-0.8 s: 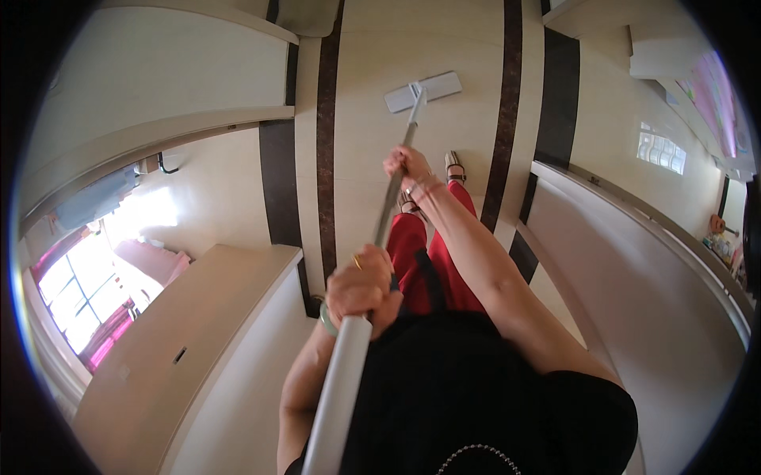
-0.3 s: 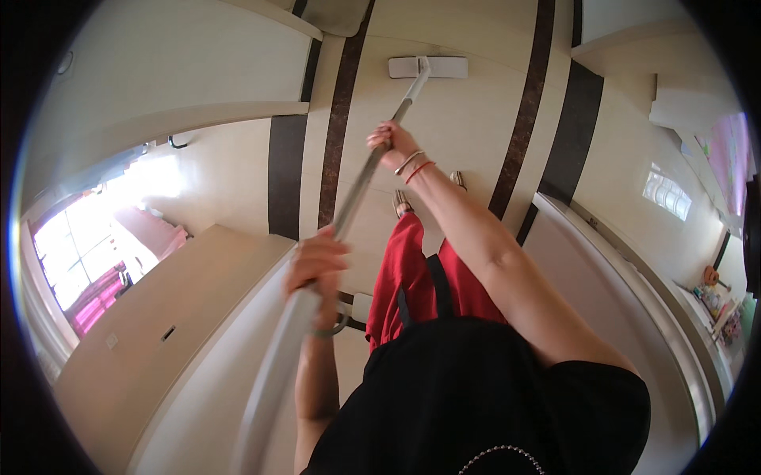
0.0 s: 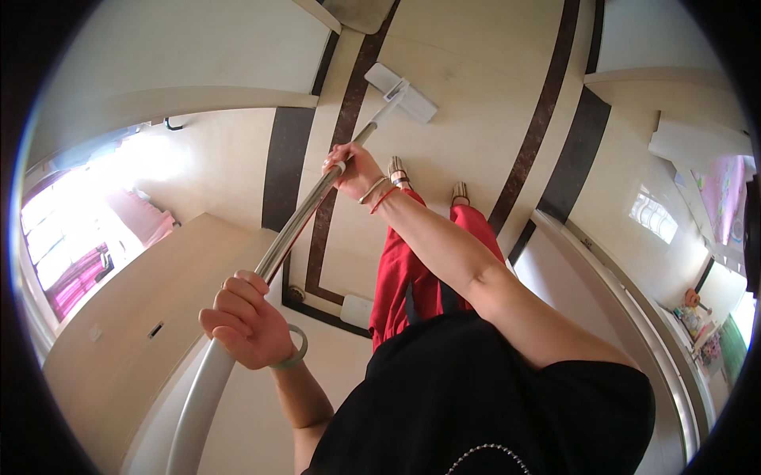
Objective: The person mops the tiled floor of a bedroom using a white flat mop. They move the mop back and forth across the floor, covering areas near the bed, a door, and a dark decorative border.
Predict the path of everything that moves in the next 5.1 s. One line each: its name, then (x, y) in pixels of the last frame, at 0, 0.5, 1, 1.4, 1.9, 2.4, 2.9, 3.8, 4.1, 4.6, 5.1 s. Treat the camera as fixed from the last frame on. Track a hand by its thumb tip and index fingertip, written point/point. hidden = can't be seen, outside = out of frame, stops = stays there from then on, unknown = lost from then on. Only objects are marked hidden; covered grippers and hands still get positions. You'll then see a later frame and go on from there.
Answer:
white flat mop: (341, 167) (275, 92) (333, 85) (351, 112) (350, 129) (454, 133) (486, 124) (532, 12) outside outside outside
left hand: (220, 326)/(238, 329) (185, 152)/(180, 178) (223, 166)/(211, 175) (255, 215)/(238, 226) (274, 240)/(254, 240) (426, 220)/(425, 242) (525, 197)/(513, 215) (597, 21)/(600, 35) outside outside unknown
right hand: (341, 146)/(347, 154) (284, 90)/(291, 96) (350, 88)/(357, 98) (372, 102)/(380, 115) (346, 123)/(352, 129) (432, 124)/(428, 125) (461, 111)/(462, 120) (494, 23)/(500, 30) outside outside outside

